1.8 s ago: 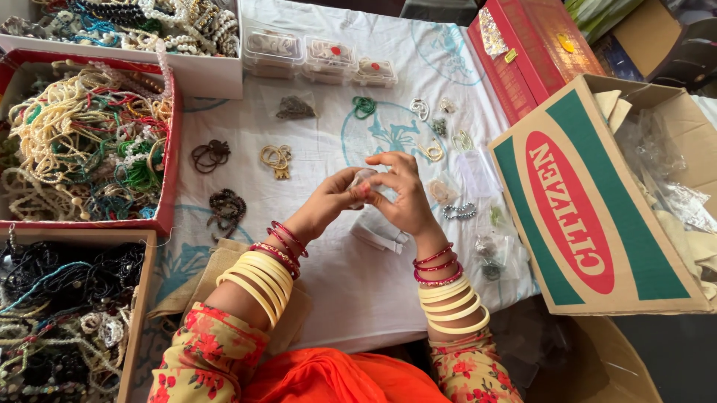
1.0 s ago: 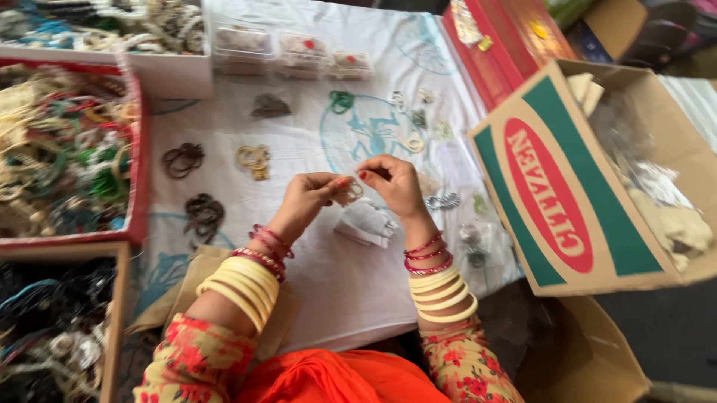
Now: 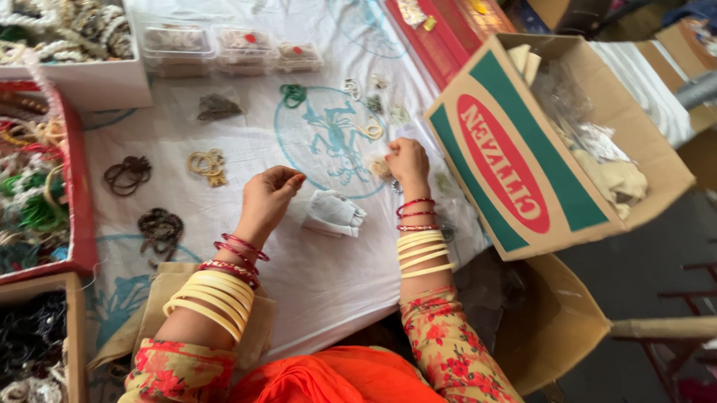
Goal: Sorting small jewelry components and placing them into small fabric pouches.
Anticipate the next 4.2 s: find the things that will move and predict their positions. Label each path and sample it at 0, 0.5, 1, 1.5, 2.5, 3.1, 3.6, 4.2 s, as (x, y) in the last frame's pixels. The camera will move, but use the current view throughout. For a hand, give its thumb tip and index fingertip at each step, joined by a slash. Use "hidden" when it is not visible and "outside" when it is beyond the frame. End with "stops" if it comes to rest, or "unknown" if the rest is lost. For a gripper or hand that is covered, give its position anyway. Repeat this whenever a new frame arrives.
small clear bag with beige bead loop: (380, 167) (426, 214) (431, 220) (415, 220) stops
small clear bag with peach beads: (382, 171) (425, 220) (437, 232) (419, 232) stops
left hand: (300, 176)/(300, 177) (303, 175)/(303, 175) (296, 171)/(298, 171) (277, 170)/(281, 169) (268, 175)/(270, 174) (282, 173)/(284, 178) (302, 183)/(299, 182) (312, 175)/(308, 175)
right hand: (389, 157)/(393, 147) (439, 198)/(442, 192) (442, 232)/(447, 226) outside (429, 239)/(418, 219) (512, 100)/(503, 102) (476, 124)/(473, 124) (510, 103)/(539, 92)

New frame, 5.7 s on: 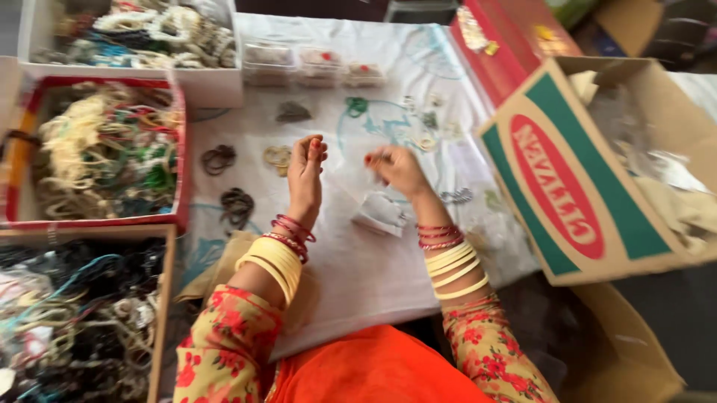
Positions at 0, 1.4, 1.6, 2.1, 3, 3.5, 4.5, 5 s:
clear zip bag: (364, 170) (343, 183) (347, 187) (351, 192) (352, 186) (355, 194) (327, 141) (363, 181)
cream bead strand: (277, 159) (277, 159) (277, 159) (277, 159) (277, 159) (277, 159) (333, 153) (371, 148)
left hand: (319, 146)/(321, 141) (352, 169)/(339, 170) (353, 175)/(340, 171) (365, 206)/(367, 167) (371, 195)/(363, 165) (374, 193)/(366, 173) (350, 137)/(329, 122) (380, 194)/(370, 159)
right hand: (372, 157)/(370, 161) (366, 165)/(363, 152) (362, 171)/(358, 162) (357, 179)/(358, 178) (367, 178)/(364, 183) (366, 194)/(351, 179) (339, 174)/(333, 162) (383, 149)/(381, 145)

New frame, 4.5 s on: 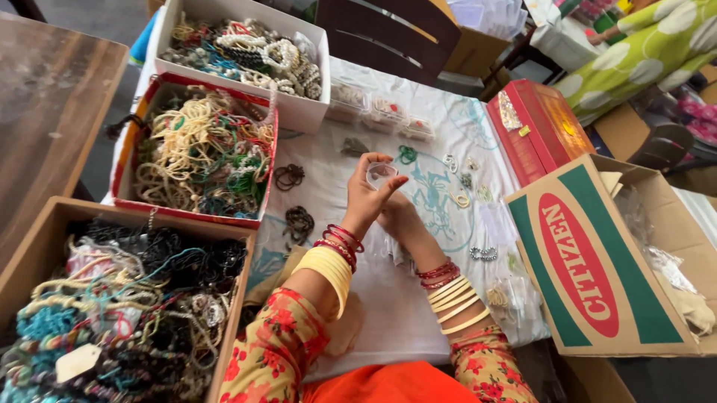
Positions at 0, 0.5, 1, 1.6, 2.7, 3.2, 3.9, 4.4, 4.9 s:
clear zip bag: (381, 177) (402, 222) (397, 224) (399, 219) (397, 204) (402, 216) (458, 235) (514, 308) (492, 308)
cream bead strand: (392, 191) (426, 197) (418, 207) (400, 227) (387, 206) (389, 222) (442, 237) (496, 305) (478, 309)
left hand: (404, 179)/(388, 160) (419, 238)/(413, 202) (415, 237)/(417, 205) (411, 219)/(414, 198) (395, 222)/(397, 206) (393, 216)/(396, 211) (399, 225)/(402, 215) (403, 212)/(401, 206) (393, 206)/(391, 201)
right hand: (374, 208)/(371, 195) (434, 197)/(432, 192) (426, 207)/(422, 201) (419, 219)/(424, 200) (429, 195)/(434, 190) (420, 194)/(425, 191) (482, 234)/(483, 226) (538, 299)/(537, 289) (508, 283)/(518, 273)

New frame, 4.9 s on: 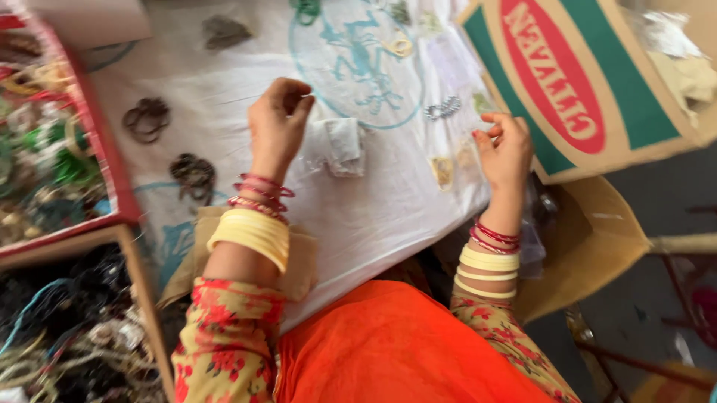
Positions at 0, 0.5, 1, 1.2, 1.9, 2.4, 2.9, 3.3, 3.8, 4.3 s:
clear zip bag: (310, 151) (305, 165) (317, 67) (308, 73) (309, 110) (259, 88) (265, 95) (296, 109) (332, 118) (331, 128)
dark mottled bead strand: (193, 177) (193, 177) (193, 177) (193, 177) (193, 177) (193, 177) (235, 151) (274, 127) (331, 93) (330, 130)
left hand: (309, 96)/(304, 91) (291, 88)/(285, 85) (293, 89)/(281, 82) (289, 87)/(290, 88) (322, 117)/(302, 82) (291, 73)/(268, 53) (300, 68)/(270, 53) (328, 84)/(303, 67) (352, 127)/(344, 108) (349, 141)/(346, 104)
right hand: (472, 135)/(482, 119) (302, 149)/(304, 135) (347, 80)/(353, 81) (332, 96)/(333, 89) (332, 119)/(327, 118) (310, 101)/(303, 84) (243, 199)/(216, 196) (291, 109)/(281, 97) (340, 80)/(336, 73) (347, 114)/(323, 102)

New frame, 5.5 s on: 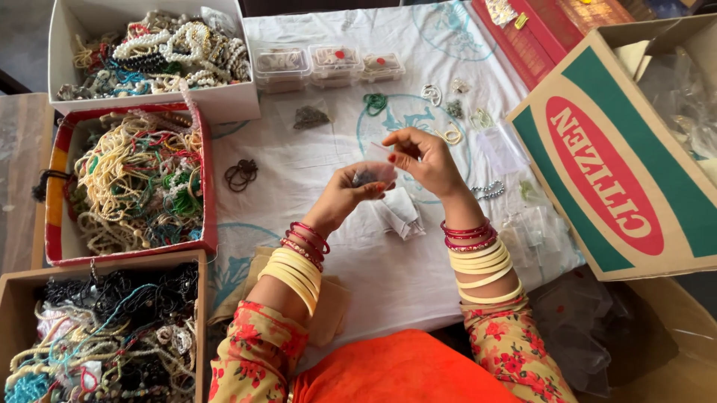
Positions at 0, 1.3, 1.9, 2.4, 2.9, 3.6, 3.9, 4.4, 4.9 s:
clear zip bag: (373, 170) (507, 230) (525, 239) (507, 244) stops
dark mottled bead strand: (364, 178) (490, 235) (512, 242) (496, 247) stops
beige fabric drawstring pouch: hidden hidden hidden hidden (336, 294) (402, 176) (377, 155) (375, 164) (373, 193)
left hand: (382, 186)/(389, 168) (388, 167)/(392, 156) (400, 176)/(400, 163) (397, 173)/(390, 157) (380, 147)/(369, 125) (354, 143)/(353, 127) (362, 157)/(365, 158) (377, 187)/(377, 171) (385, 224)/(380, 150)
right hand: (388, 159)/(387, 151) (532, 211)/(524, 196) (545, 222)/(547, 203) (380, 282)/(381, 268) (343, 292)/(362, 276) (418, 171)/(422, 152) (412, 156)/(416, 140) (385, 176)/(383, 160) (376, 196)/(385, 194)

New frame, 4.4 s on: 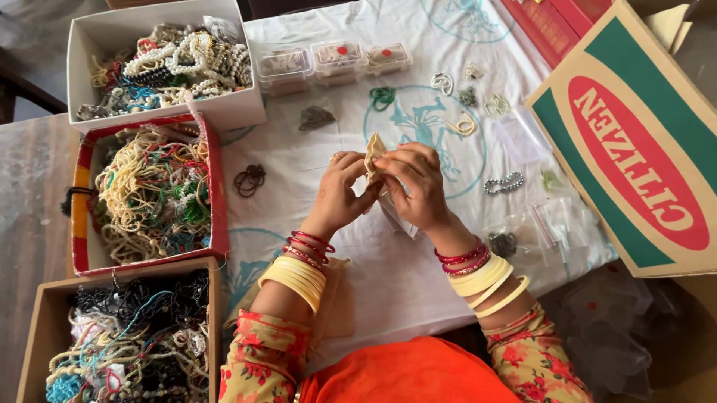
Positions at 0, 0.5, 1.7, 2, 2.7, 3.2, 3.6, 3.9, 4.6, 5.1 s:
clear zip bag: hidden hidden hidden (494, 194) (427, 238) stops
cream bead strand: hidden hidden hidden (487, 192) (426, 243) stops
clear zip bag: (513, 240) (513, 240) (539, 246) (524, 197) (466, 184) (417, 175) (429, 180) (420, 190) (409, 175) (401, 164)
dark mottled bead strand: (502, 243) (502, 243) (528, 246) (516, 203) (462, 192) (418, 181) (428, 188) (421, 197) hidden hidden
beige fabric drawstring pouch: (375, 162) (374, 191) (403, 178) (414, 181) (409, 185) (392, 200) (387, 195) (377, 197) (379, 195) (383, 185)
left hand: (380, 185)/(378, 169) (387, 221)/(381, 149) (421, 206)/(405, 151) (427, 208)/(415, 152) (422, 213)/(412, 152) (407, 215)/(417, 162) (405, 206)/(409, 152) (416, 217)/(400, 139) (387, 170)/(373, 124) (399, 200)/(402, 168)
right hand: (385, 173)/(380, 158) (377, 194)/(384, 192) (531, 244)/(549, 229) (516, 203)/(526, 197) (472, 166)/(475, 161) (422, 168)/(417, 164) (439, 155)/(435, 149) (411, 172)/(412, 162) (406, 183)/(393, 171) (385, 180)/(396, 145)

